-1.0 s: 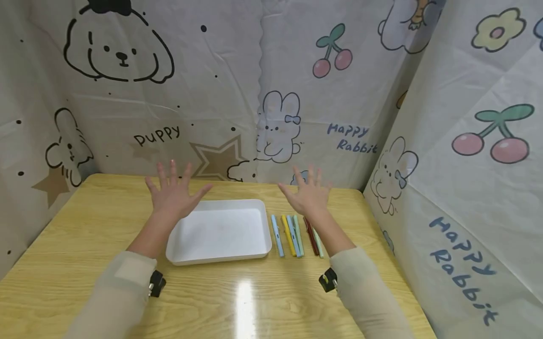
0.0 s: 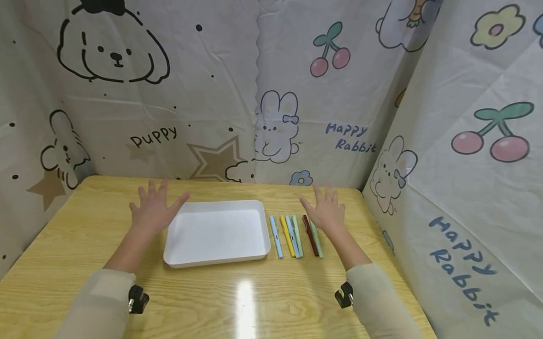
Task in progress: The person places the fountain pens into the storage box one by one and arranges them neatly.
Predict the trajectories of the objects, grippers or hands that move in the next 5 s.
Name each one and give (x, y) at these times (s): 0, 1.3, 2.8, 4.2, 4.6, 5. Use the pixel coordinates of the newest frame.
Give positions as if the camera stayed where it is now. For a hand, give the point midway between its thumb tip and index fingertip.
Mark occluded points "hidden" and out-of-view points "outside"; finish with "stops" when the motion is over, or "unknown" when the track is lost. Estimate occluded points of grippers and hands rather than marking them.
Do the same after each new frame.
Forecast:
light green fountain pen: (316, 238) (316, 238) (316, 238) (320, 230) (321, 226) (319, 222)
left hand: (179, 186) (174, 214) (175, 218) stops
right hand: (307, 190) (321, 217) (313, 227) (317, 224) (316, 220) (314, 217)

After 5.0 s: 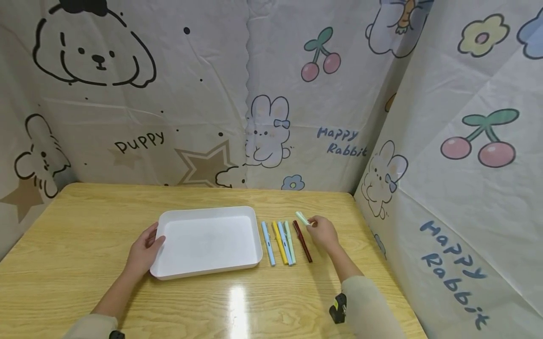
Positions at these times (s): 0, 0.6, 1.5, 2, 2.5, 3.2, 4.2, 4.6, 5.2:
light green fountain pen: (311, 228) (309, 225) (302, 223) (295, 223) (291, 223) (285, 224) (275, 229) (268, 233) (257, 236)
right hand: (306, 222) (302, 220) (295, 219) (289, 220) (284, 220) (279, 222) (269, 227) (262, 230) (251, 233)

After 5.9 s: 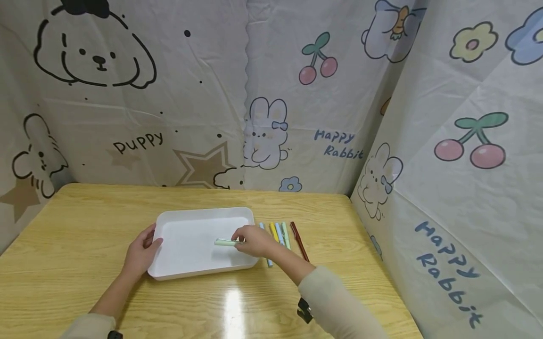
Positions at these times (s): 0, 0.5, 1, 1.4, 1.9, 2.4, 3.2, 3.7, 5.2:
light green fountain pen: (239, 244) (229, 248) (220, 254) (214, 257) (212, 262) stops
right hand: (234, 241) (225, 246) (216, 252) (211, 255) (208, 259) (208, 260) (209, 260) (208, 260) (212, 251)

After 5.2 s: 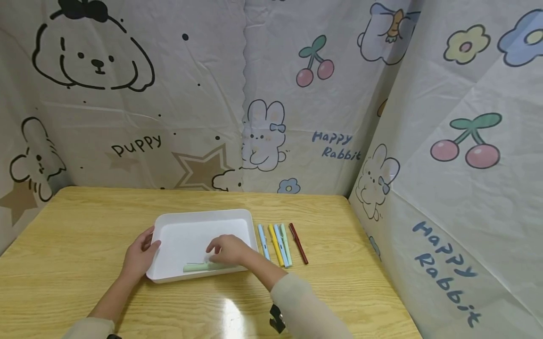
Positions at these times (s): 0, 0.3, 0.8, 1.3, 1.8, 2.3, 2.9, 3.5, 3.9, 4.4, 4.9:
right hand: (211, 253) (216, 246) (232, 235) (252, 227) (271, 224) (285, 224) (295, 225) (296, 230) stops

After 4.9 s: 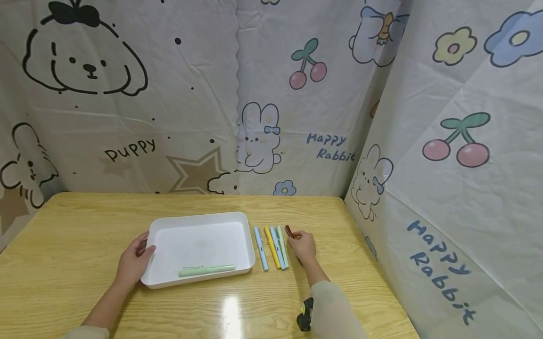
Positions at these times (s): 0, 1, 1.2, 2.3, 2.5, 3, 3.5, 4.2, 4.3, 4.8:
dark red fountain pen: (295, 244) (298, 241) (300, 240) (290, 233) (288, 232) (283, 232) (280, 231) (275, 232) (275, 232) (269, 232)
right hand: (290, 234) (292, 233) (292, 231) (281, 227) (280, 226) (275, 227) (271, 226) (266, 228) (265, 228) (260, 228)

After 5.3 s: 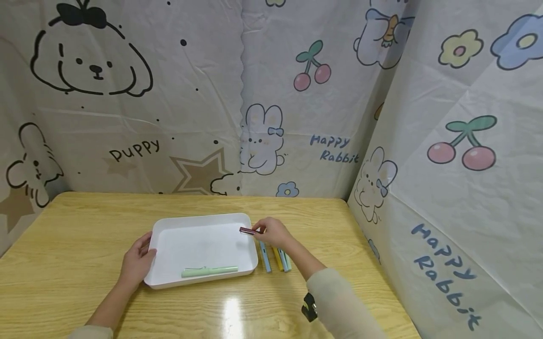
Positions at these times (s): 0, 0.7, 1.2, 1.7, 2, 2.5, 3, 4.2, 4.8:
dark red fountain pen: (262, 234) (253, 235) (249, 235) (242, 237) (237, 239) (233, 241) (227, 244) (215, 254) (213, 257)
right hand: (254, 232) (244, 233) (241, 234) (233, 237) (230, 238) (224, 240) (219, 243) (207, 253) (205, 257)

